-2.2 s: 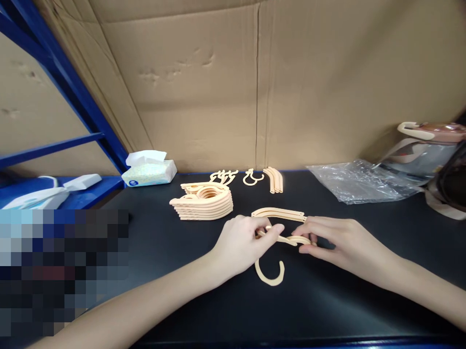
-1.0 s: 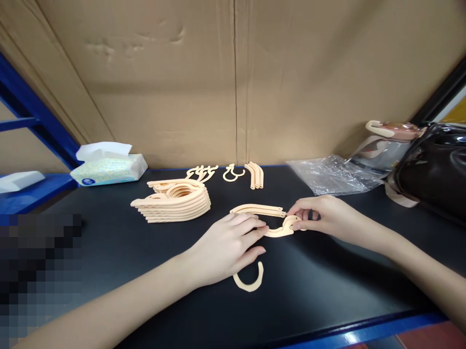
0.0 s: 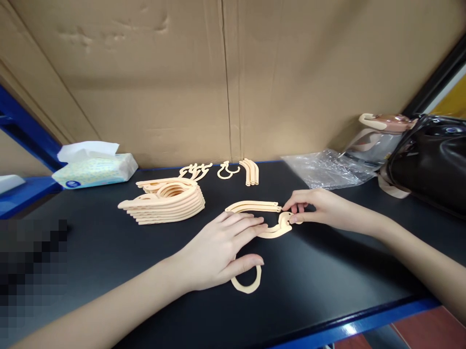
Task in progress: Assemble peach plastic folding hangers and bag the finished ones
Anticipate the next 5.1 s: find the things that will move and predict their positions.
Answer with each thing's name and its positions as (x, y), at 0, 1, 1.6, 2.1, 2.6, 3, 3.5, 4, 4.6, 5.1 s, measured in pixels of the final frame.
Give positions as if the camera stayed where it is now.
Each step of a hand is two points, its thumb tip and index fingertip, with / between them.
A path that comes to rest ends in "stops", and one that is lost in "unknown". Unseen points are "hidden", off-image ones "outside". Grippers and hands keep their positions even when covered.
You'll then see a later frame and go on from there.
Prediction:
peach plastic hanger hook: (245, 278) (232, 227) (236, 254) (236, 257) (244, 257) (247, 262) (237, 229) (244, 202) (262, 196) (264, 190)
left hand: (263, 262)/(272, 231) (251, 270)/(251, 267) (220, 230)/(232, 229) (224, 231)/(230, 236) (223, 230)/(235, 234) (231, 241)/(236, 237) (239, 230)/(238, 237) (250, 230)/(239, 246) (237, 223)/(233, 225) (230, 217)/(222, 218)
right hand: (288, 221)/(284, 215) (289, 205)/(286, 206) (290, 208)/(286, 207) (289, 210)/(284, 208) (289, 210)/(284, 209) (288, 212)/(282, 210) (264, 252)/(249, 240) (257, 254)/(240, 207) (267, 198)/(259, 196) (267, 198)/(261, 195)

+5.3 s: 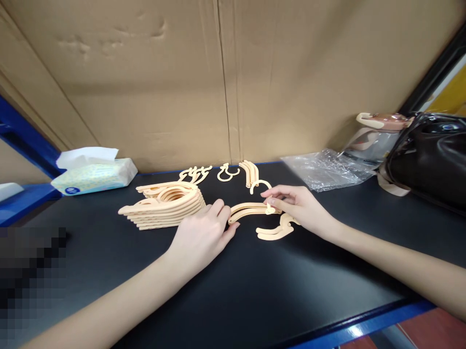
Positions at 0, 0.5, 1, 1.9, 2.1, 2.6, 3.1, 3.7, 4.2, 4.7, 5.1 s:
peach plastic hanger hook: (264, 193) (269, 186) (265, 191) (260, 198) (261, 199) (262, 204) (267, 205) (266, 206) (264, 213) (267, 212) (268, 209)
curved peach hanger arm: (253, 211) (255, 206) (274, 245) (232, 259) (214, 263) (217, 236) (224, 235) (226, 238) stops
left hand: (233, 220)/(224, 221) (228, 211)/(221, 216) (239, 220)/(236, 222) (239, 210)/(243, 218) (239, 214)/(247, 226) (240, 242)/(234, 254) (248, 239)/(245, 241) (252, 245)/(244, 247) (257, 253)/(243, 254) (257, 250)/(244, 251) (256, 249)/(243, 249)
right hand: (267, 201)/(261, 198) (272, 196)/(265, 192) (270, 201)/(264, 198) (265, 210)/(259, 208) (264, 212)/(258, 208) (262, 223)/(269, 222) (265, 221)/(278, 232) (266, 223)/(275, 223) (266, 231)/(262, 229) (264, 230)/(259, 230) (263, 228)/(263, 229)

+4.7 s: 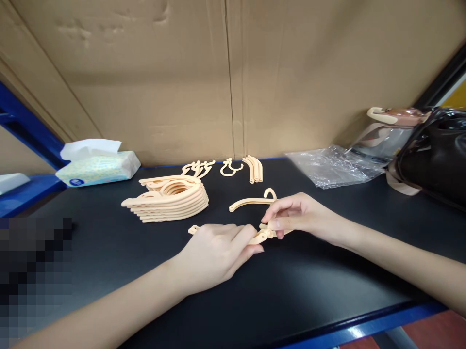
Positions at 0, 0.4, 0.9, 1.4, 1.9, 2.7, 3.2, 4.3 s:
peach plastic hanger hook: (272, 207) (273, 205) (272, 204) (271, 205) (269, 206) (266, 208) (250, 200) (235, 193)
curved peach hanger arm: (232, 237) (230, 236) (229, 236) (229, 237) (229, 237) (228, 237) (231, 252) (225, 239)
curved peach hanger arm: (253, 201) (253, 201) (253, 201) (253, 201) (253, 201) (253, 201) (253, 201) (268, 209)
left hand: (261, 247)/(247, 247) (260, 245)/(247, 245) (260, 243)/(245, 244) (258, 242)/(242, 245) (258, 242)/(242, 245) (255, 240)/(244, 246) (254, 225)/(247, 237) (254, 216)/(250, 209)
right hand: (268, 227)/(263, 226) (268, 224)/(267, 225) (267, 222)/(266, 224) (266, 221)/(264, 223) (264, 216)/(263, 224) (262, 220)/(262, 230) (269, 206)/(259, 192) (286, 188)/(292, 200)

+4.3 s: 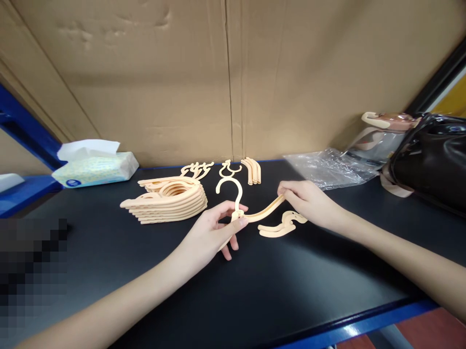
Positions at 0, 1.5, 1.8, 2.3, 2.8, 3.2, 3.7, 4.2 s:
peach plastic hanger hook: (234, 194) (244, 206) (241, 205) (241, 205) (241, 202) (242, 203) (246, 204) (247, 205)
curved peach hanger arm: (224, 239) (214, 259) (213, 261) (213, 264) (213, 264) (215, 259) stops
curved peach hanger arm: (267, 210) (274, 219) (273, 221) (274, 223) (274, 225) (275, 226) stops
left hand: (252, 217)/(249, 211) (250, 218)/(255, 223) (249, 217)/(251, 222) (251, 222)/(250, 228) (253, 222)/(250, 230) (254, 222)/(249, 233) (257, 222)/(258, 230) (256, 225)/(258, 229)
right hand: (284, 189)/(289, 201) (264, 224)/(263, 219) (264, 228)/(260, 220) (262, 232)/(257, 221) (262, 234)/(262, 226) (261, 235)/(267, 229) (261, 236)/(272, 232) (261, 236)/(272, 234)

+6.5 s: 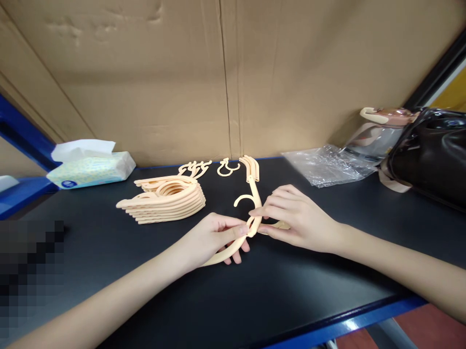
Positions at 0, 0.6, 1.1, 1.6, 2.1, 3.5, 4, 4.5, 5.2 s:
peach plastic hanger hook: (248, 205) (245, 203) (257, 193) (263, 203) (264, 208) (263, 205) (263, 205) (263, 205) (268, 201)
curved peach hanger arm: (221, 256) (223, 256) (258, 222) (267, 216) (266, 216) (264, 215) (264, 215) (262, 216) (272, 218)
curved peach hanger arm: (256, 202) (252, 201) (258, 184) (261, 194) (261, 199) (261, 198) (261, 198) (261, 198) (267, 195)
notched peach hanger end piece: hidden hidden (281, 223) (281, 223) (281, 223) (279, 237) (269, 222) (260, 234) (234, 226)
notched peach hanger end piece: hidden hidden (285, 228) (285, 228) (285, 228) (282, 245) (273, 247) stops
left hand: (257, 229)/(255, 245) (258, 234)/(258, 238) (255, 230)/(255, 219) (247, 222)/(249, 220) (240, 221)/(245, 218) (259, 251)/(270, 247) (249, 241)/(261, 235) (255, 242)/(248, 245) (243, 226)/(224, 236)
right hand: (260, 227)/(254, 219) (259, 229)/(253, 222) (273, 196)/(273, 198) (275, 196)/(268, 194) (272, 196)/(268, 199) (303, 231)/(300, 234) (276, 222)/(282, 222) (263, 241)/(272, 225) (274, 219)/(278, 226)

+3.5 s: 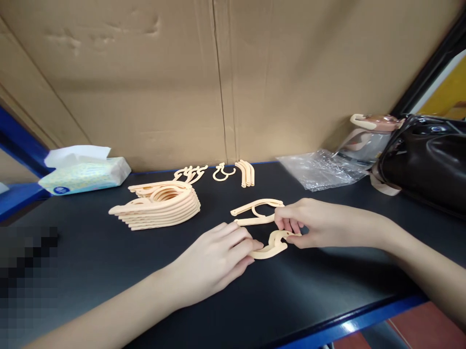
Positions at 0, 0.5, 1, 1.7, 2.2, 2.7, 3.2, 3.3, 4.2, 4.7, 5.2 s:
peach plastic hanger hook: (258, 210) (258, 210) (258, 210) (263, 207) (261, 201) (268, 198) (263, 200) (263, 200) (263, 201) (261, 206) (262, 207)
curved peach hanger arm: (258, 220) (258, 220) (256, 222) (267, 223) (267, 219) (267, 224) (266, 225) (266, 225) (265, 230) stops
curved peach hanger arm: (257, 204) (257, 204) (257, 204) (261, 200) (261, 193) (269, 188) (264, 191) (264, 192) (263, 190) (263, 197) (263, 199)
notched peach hanger end piece: (272, 242) (261, 228) (252, 240) (228, 232) (231, 225) (231, 223) (231, 232) (231, 232) (234, 233) (234, 238) (234, 240)
left hand: (252, 257)/(264, 253) (243, 246)/(254, 241) (248, 248)/(242, 251) (238, 232)/(219, 242) (238, 229)/(225, 238) (235, 226)/(226, 235) (245, 237)/(225, 241) stops
right hand: (296, 236)/(293, 239) (268, 227)/(274, 227) (256, 247)/(265, 231) (269, 225)/(272, 231) (265, 224)/(264, 226) (267, 228)/(263, 231) (258, 231)/(261, 229) (258, 230)/(261, 229) (258, 235)/(246, 228) (260, 238)/(247, 235) (258, 239)/(246, 236)

